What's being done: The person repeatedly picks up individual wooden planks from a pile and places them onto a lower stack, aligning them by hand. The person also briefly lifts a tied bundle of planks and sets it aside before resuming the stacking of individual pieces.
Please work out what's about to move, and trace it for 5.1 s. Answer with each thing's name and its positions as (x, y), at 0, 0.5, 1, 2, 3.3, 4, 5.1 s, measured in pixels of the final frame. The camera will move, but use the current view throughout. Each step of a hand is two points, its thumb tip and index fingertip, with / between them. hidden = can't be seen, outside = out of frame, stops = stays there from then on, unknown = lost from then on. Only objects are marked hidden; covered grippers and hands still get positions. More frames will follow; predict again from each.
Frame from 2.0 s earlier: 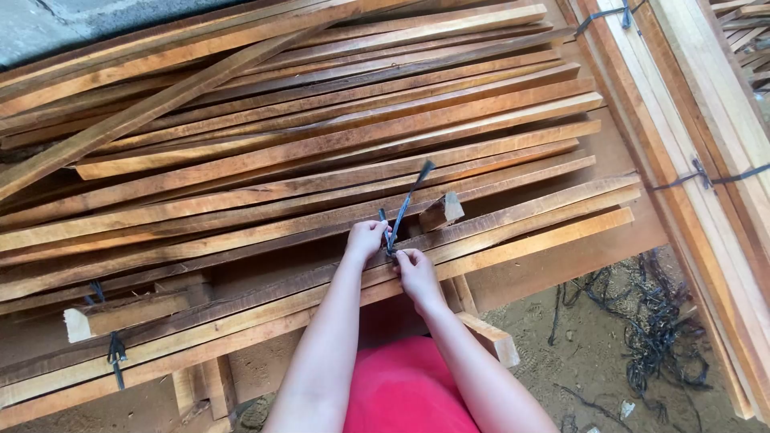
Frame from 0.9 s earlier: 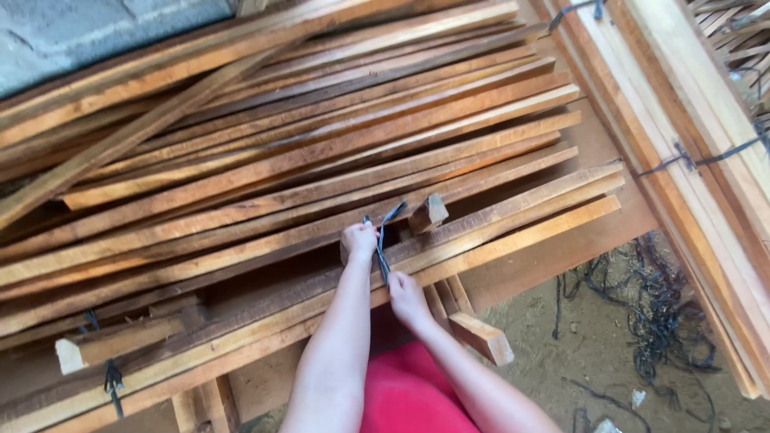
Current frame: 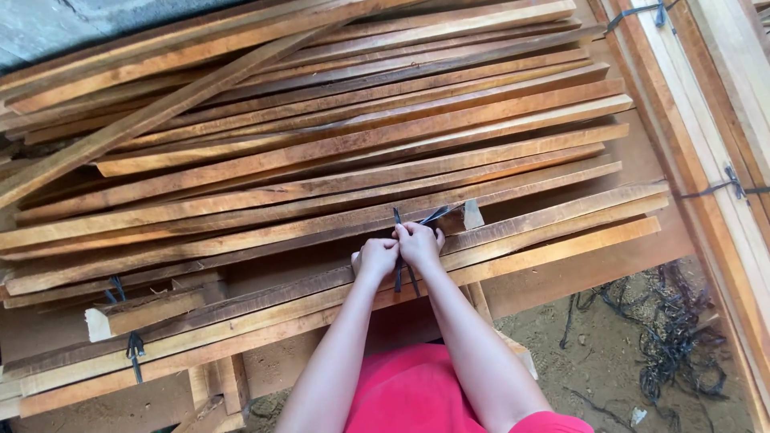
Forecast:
tied bundle of wooden planks: (319, 301) (319, 301) (336, 301) (287, 303) (318, 357) (320, 358) (306, 361)
black plastic twine: (401, 247) (403, 251) (328, 343) stops
left hand: (401, 245)/(402, 243) (400, 252)/(402, 251) (337, 277)/(323, 268) (312, 280)/(300, 268) (315, 362)/(285, 319) (311, 364)/(298, 326) (262, 347)/(293, 348)
right hand: (396, 226)/(394, 235) (415, 211)/(410, 212) (395, 250)/(403, 244) (318, 273)/(346, 266) (335, 367)/(357, 313) (350, 365)/(354, 320) (325, 345)/(344, 324)

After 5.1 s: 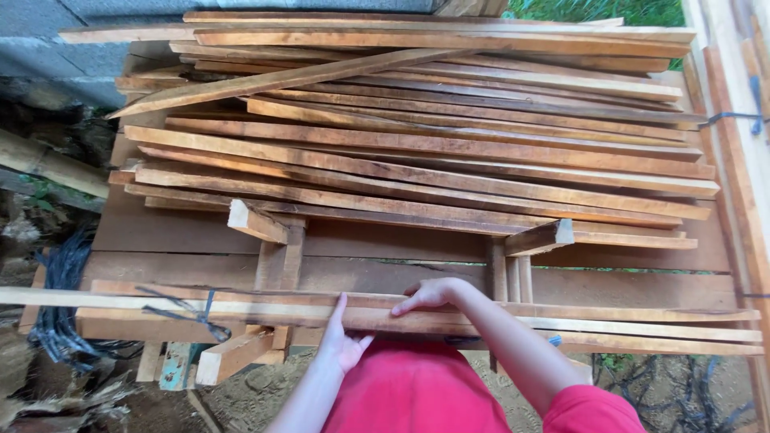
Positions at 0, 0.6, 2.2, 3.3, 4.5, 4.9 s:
tied bundle of wooden planks: (385, 316) (375, 273) (370, 277) (363, 278) (377, 319) (370, 320)
left hand: (342, 295)/(355, 312) (343, 259)/(359, 278) (295, 276)/(323, 296) (303, 287)/(315, 304) (318, 304)/(319, 307) (319, 307)/(327, 309)
right hand: (396, 313)/(406, 306) (401, 304)/(406, 247) (385, 258)/(409, 260) (399, 265)/(424, 261) (401, 317)/(419, 310) (347, 320)/(363, 308)

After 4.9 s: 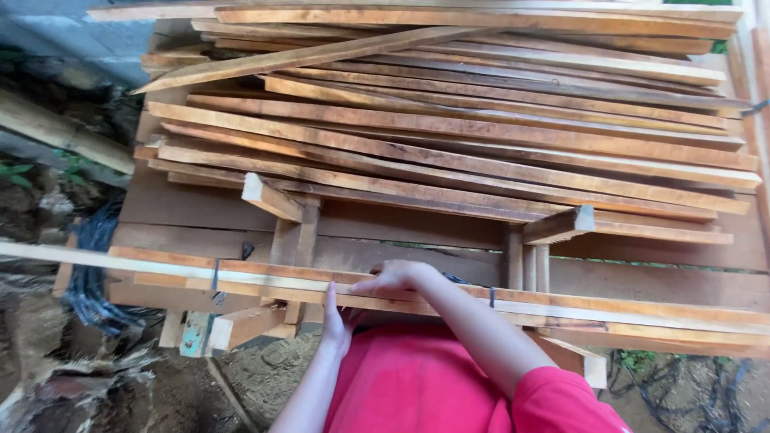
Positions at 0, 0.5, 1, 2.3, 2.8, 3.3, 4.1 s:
tied bundle of wooden planks: (379, 295) (389, 301) (382, 254) (381, 250) (374, 253) (372, 251) (473, 268)
left hand: (329, 278)/(337, 283) (323, 289)/(340, 292) (323, 254)/(343, 256) (298, 242)/(315, 268) (288, 276)/(286, 271) (265, 245)/(283, 261) (308, 279)/(323, 252)
right hand: (356, 292)/(372, 284) (419, 304)/(429, 296) (424, 284)/(436, 231) (445, 234)/(462, 244) (452, 261)/(473, 247) (454, 253)/(468, 246) (620, 315)/(640, 250)

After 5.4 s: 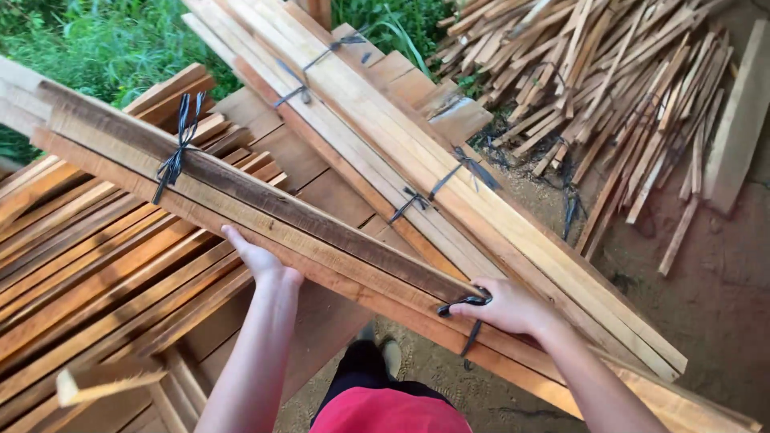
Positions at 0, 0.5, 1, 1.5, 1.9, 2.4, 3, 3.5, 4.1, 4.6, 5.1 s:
tied bundle of wooden planks: (337, 259) (362, 201) (370, 186) (378, 186) (377, 188) (384, 195) (386, 191) (396, 184) (397, 188) (381, 194) (392, 181)
left hand: (224, 236)/(255, 220) (284, 169)/(304, 181) (302, 147)/(311, 175) (329, 162)/(318, 174) (322, 162)/(329, 177) (317, 160)/(326, 171) (320, 161)/(323, 175) (337, 166)/(333, 176) (348, 167)/(350, 187) (353, 167)/(343, 191) (416, 212)/(382, 236)
right hand: (452, 315)/(467, 299) (422, 273)/(439, 280) (420, 263)/(436, 277) (426, 261)/(443, 261) (416, 324)/(458, 282) (413, 318)/(456, 277) (409, 299)/(446, 261) (418, 292)/(463, 258) (422, 296)/(455, 263) (454, 238)/(495, 224) (465, 233)/(504, 223)

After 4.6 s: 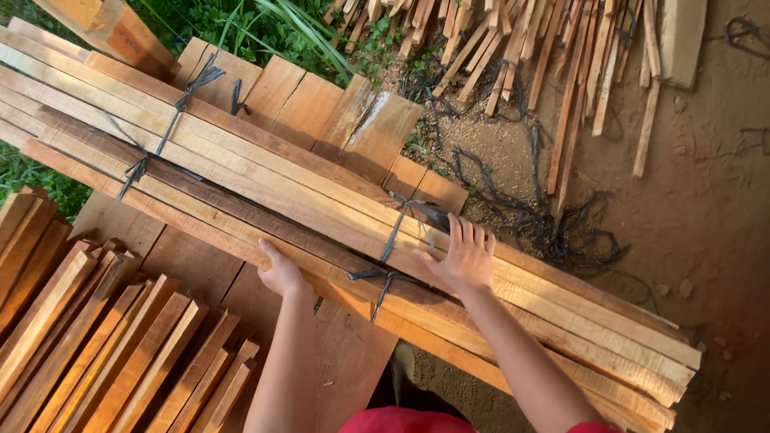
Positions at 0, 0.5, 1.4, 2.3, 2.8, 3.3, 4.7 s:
tied bundle of wooden planks: (313, 255) (375, 67) stops
long reddish-brown wooden plank: (108, 385) (108, 385) (108, 385) (108, 385) (108, 385) (108, 385) (174, 396)
left hand: (268, 229)/(274, 249) (361, 262)/(339, 289) (341, 304)/(305, 293) outside outside outside outside
right hand: (417, 251)/(454, 213) (426, 240)/(463, 207) (365, 290)/(382, 248) outside outside outside outside

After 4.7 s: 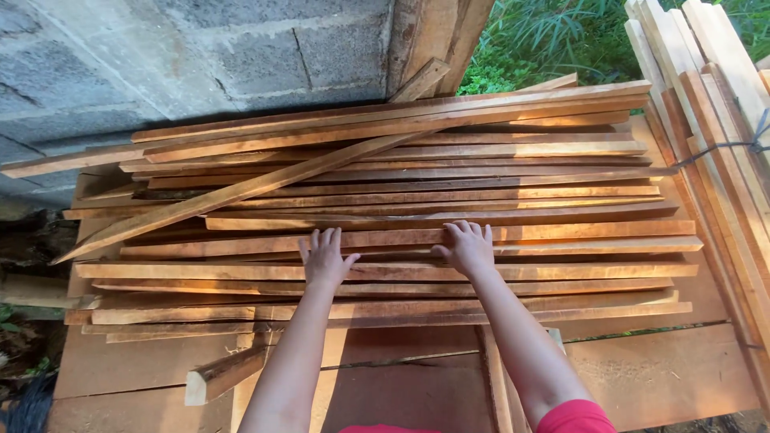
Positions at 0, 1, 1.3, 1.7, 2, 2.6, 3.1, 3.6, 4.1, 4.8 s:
long reddish-brown wooden plank: (403, 238) (395, 354) (376, 365) (387, 352) (383, 358) (391, 377) (392, 427) (397, 420) (392, 419) (391, 423)
left hand: (355, 256)/(338, 233) (312, 389)/(298, 367) (313, 395)/(303, 369) (327, 373)/(323, 350) (329, 376)/(329, 362) (330, 389)/(328, 375) outside/(328, 425) outside/(330, 419) outside/(333, 419) outside/(333, 422)
right hand: (435, 252)/(446, 227) (467, 371)/(468, 343) (452, 383)/(455, 352) (430, 371)/(435, 347) (427, 368)/(429, 347) (424, 388)/(430, 367) outside/(435, 418) outside/(435, 416) stops

